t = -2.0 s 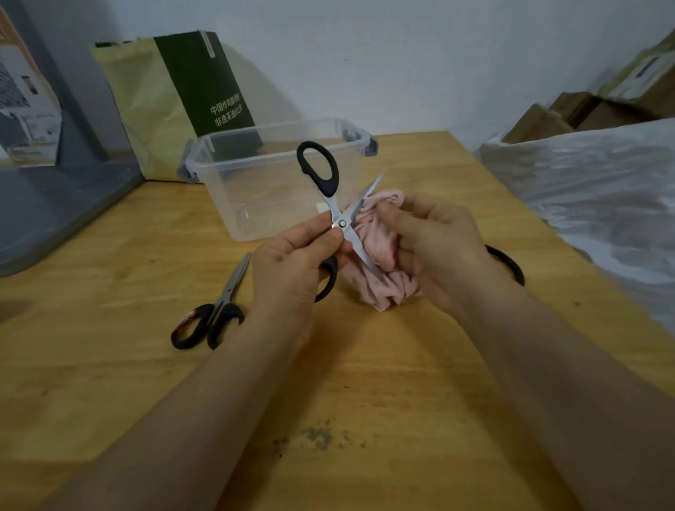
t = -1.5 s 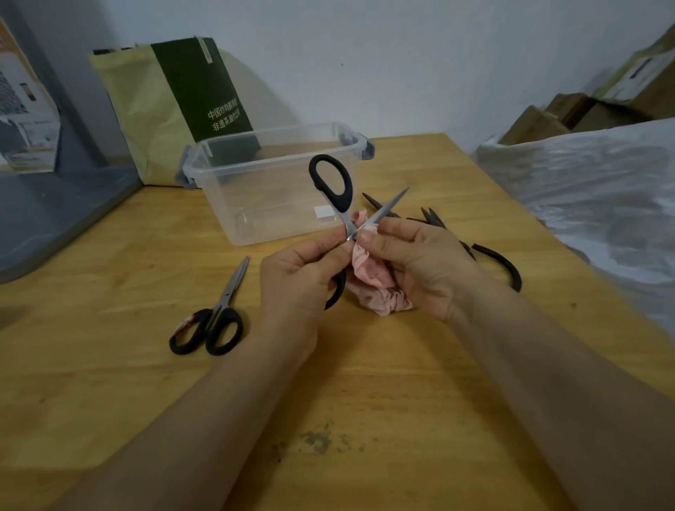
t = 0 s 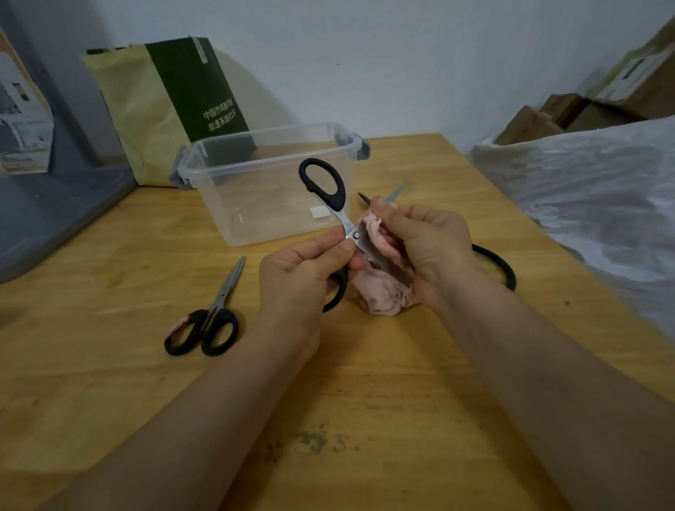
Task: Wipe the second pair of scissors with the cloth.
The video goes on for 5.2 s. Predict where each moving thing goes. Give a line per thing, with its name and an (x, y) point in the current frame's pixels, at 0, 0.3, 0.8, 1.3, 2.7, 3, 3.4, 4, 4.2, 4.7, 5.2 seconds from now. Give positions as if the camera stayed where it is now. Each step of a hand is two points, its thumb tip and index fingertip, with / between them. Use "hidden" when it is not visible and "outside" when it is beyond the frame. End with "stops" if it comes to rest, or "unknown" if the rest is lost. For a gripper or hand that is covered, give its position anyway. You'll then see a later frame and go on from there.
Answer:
silver scissors with black plastic handles: (353, 234) (348, 235) (354, 245) (358, 244) (324, 235) (328, 235) (325, 238) (332, 247) (330, 245) (320, 232) (299, 214)
pink cloth: (384, 269) (377, 268) (388, 267) (397, 262) (391, 260) (350, 237) (367, 278) (385, 283) (394, 277) (398, 266) (427, 236)
left hand: (353, 247)/(352, 232) (348, 249)/(345, 234) (352, 256)/(353, 242) (354, 256)/(356, 242) (324, 251)/(326, 238) (332, 259)/(346, 242) (325, 251)/(336, 246) (330, 255)/(336, 254) (326, 257)/(331, 254) (308, 242)/(315, 241) (284, 223)/(312, 220)
right hand: (368, 203)/(366, 223) (355, 218)/(359, 230) (368, 211)/(372, 230) (398, 189)/(399, 215) (373, 198)/(374, 183) (334, 243)/(327, 217) (331, 256)/(324, 231) (351, 258)/(346, 257) (367, 231)/(367, 226) (403, 224)/(387, 202) (340, 254)/(332, 235)

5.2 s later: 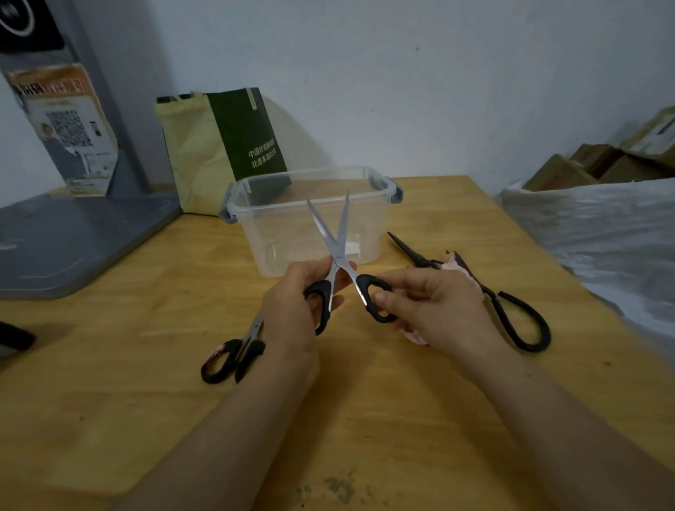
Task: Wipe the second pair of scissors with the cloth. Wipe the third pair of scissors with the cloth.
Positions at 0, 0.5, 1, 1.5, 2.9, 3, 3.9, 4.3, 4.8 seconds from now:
silver scissors with black plastic handles: (340, 259) (345, 265) (273, 266) (258, 327) (230, 336) stops
pink cloth: (451, 276) (451, 276) (451, 276) (451, 276) (500, 339) (499, 341) (478, 353) stops
large iron scissors with one wrapped handle: (420, 260) (420, 260) (420, 260) (420, 260) (447, 266) (449, 265) (457, 220) (446, 196) (408, 223)
left hand: (322, 264)/(349, 263) (340, 265)/(358, 259) (277, 268)/(290, 284) (277, 339)/(249, 298) (430, 277)/(425, 280) (433, 281)/(424, 293) (413, 243)/(409, 228) (386, 256)/(389, 231) (323, 254)/(326, 254)
right hand: (373, 296)/(367, 278) (354, 315)/(357, 301) (359, 297)/(352, 289) (374, 292)/(365, 288) (506, 280)/(535, 286) (497, 272)/(530, 289) (478, 303)/(488, 300) (463, 231)/(449, 238) (457, 229)/(432, 248)

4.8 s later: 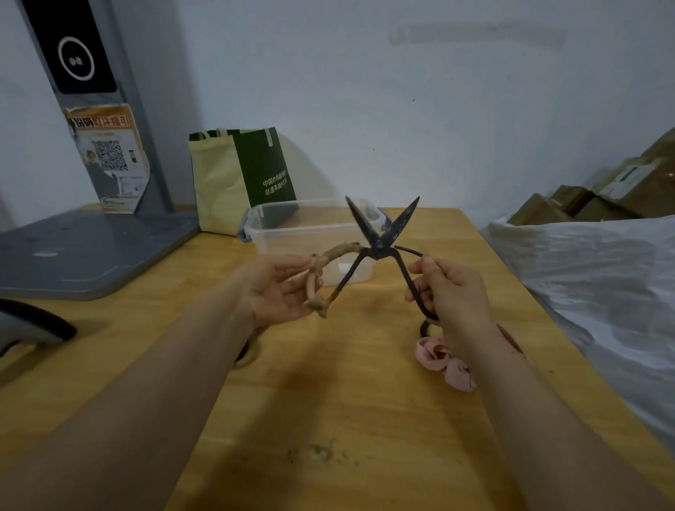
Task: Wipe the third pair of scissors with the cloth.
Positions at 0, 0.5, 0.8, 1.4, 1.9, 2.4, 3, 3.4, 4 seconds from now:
pink cloth: (445, 361) (445, 361) (445, 361) (445, 361) (463, 317) (364, 316) (356, 322) (353, 311) (372, 323)
large iron scissors with one wrapped handle: (380, 248) (381, 248) (357, 256) (334, 275) (343, 303) (356, 317) stops
left hand: (319, 270)/(323, 270) (324, 271)/(341, 286) (348, 269)/(345, 266) (338, 268)/(345, 267) (347, 299)/(350, 293) (355, 325)/(359, 310) (361, 333)/(360, 316) (361, 333)/(363, 314) (363, 336)/(363, 321)
right hand: (428, 254)/(408, 269) (427, 255)/(404, 267) (404, 262)/(383, 273) (372, 274)/(363, 294) (448, 270)/(452, 284) (357, 306)/(346, 301) (354, 312)/(345, 307) (345, 298)/(348, 301) (360, 305)/(366, 306)

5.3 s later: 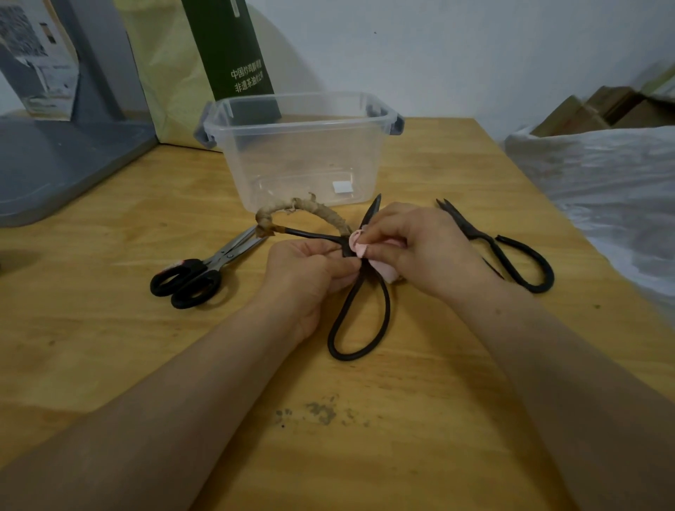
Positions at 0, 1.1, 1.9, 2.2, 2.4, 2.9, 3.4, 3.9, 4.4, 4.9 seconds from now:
pink cloth: (374, 259) (383, 258) (368, 257) (387, 263) (391, 249) (389, 258) (387, 264) (385, 263) (385, 264) (366, 238)
right hand: (356, 249)/(352, 241) (365, 240)/(363, 237) (357, 252)/(342, 246) (377, 254)/(368, 249) (376, 226)/(368, 204) (368, 235)/(366, 230) (360, 242)/(359, 234) (358, 251)/(363, 253) (357, 247)/(355, 240) (358, 223)/(360, 234)

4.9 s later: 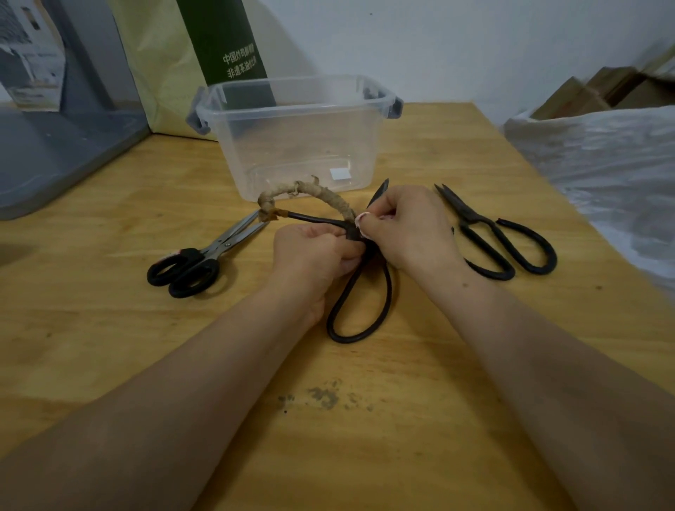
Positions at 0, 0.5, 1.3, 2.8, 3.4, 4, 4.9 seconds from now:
pink cloth: (365, 222) (394, 243) (383, 237) (398, 241) (401, 243) stops
left hand: (365, 250)/(362, 234) (363, 251)/(365, 234) (366, 250)/(366, 236) (364, 247)/(366, 232) (361, 240)/(361, 229) (354, 244)/(349, 228) (355, 241)/(348, 227)
right hand: (357, 209)/(359, 220) (363, 223)/(370, 222) (351, 218)/(354, 215) (372, 238)/(378, 216) (373, 218)/(381, 213) (381, 249)/(382, 239) (380, 242)/(380, 236)

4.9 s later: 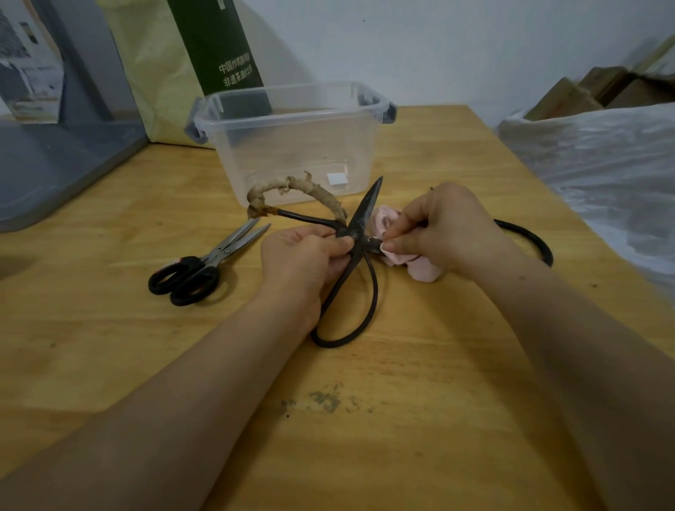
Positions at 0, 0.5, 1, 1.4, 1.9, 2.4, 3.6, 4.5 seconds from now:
pink cloth: (403, 248) (407, 245) (408, 241) (416, 239) (415, 240) (412, 243) (416, 252) (422, 250)
large iron scissors with one wrapped handle: (354, 237) (353, 236) (349, 234) (348, 234) (344, 236) (346, 228) (346, 227) (332, 221)
left hand: (353, 245)/(346, 231) (352, 245)/(345, 230) (351, 243)/(341, 229) (348, 241)/(338, 228) (345, 243)/(335, 230) (346, 232)/(341, 220) (339, 233)/(328, 218) (324, 223)/(315, 208)
right hand: (377, 246)/(377, 240) (390, 248)/(386, 244) (387, 238)/(380, 237) (395, 245)/(395, 243) (395, 242)/(401, 245) (387, 230)/(383, 239) (383, 237)/(383, 255) (392, 234)/(396, 257)

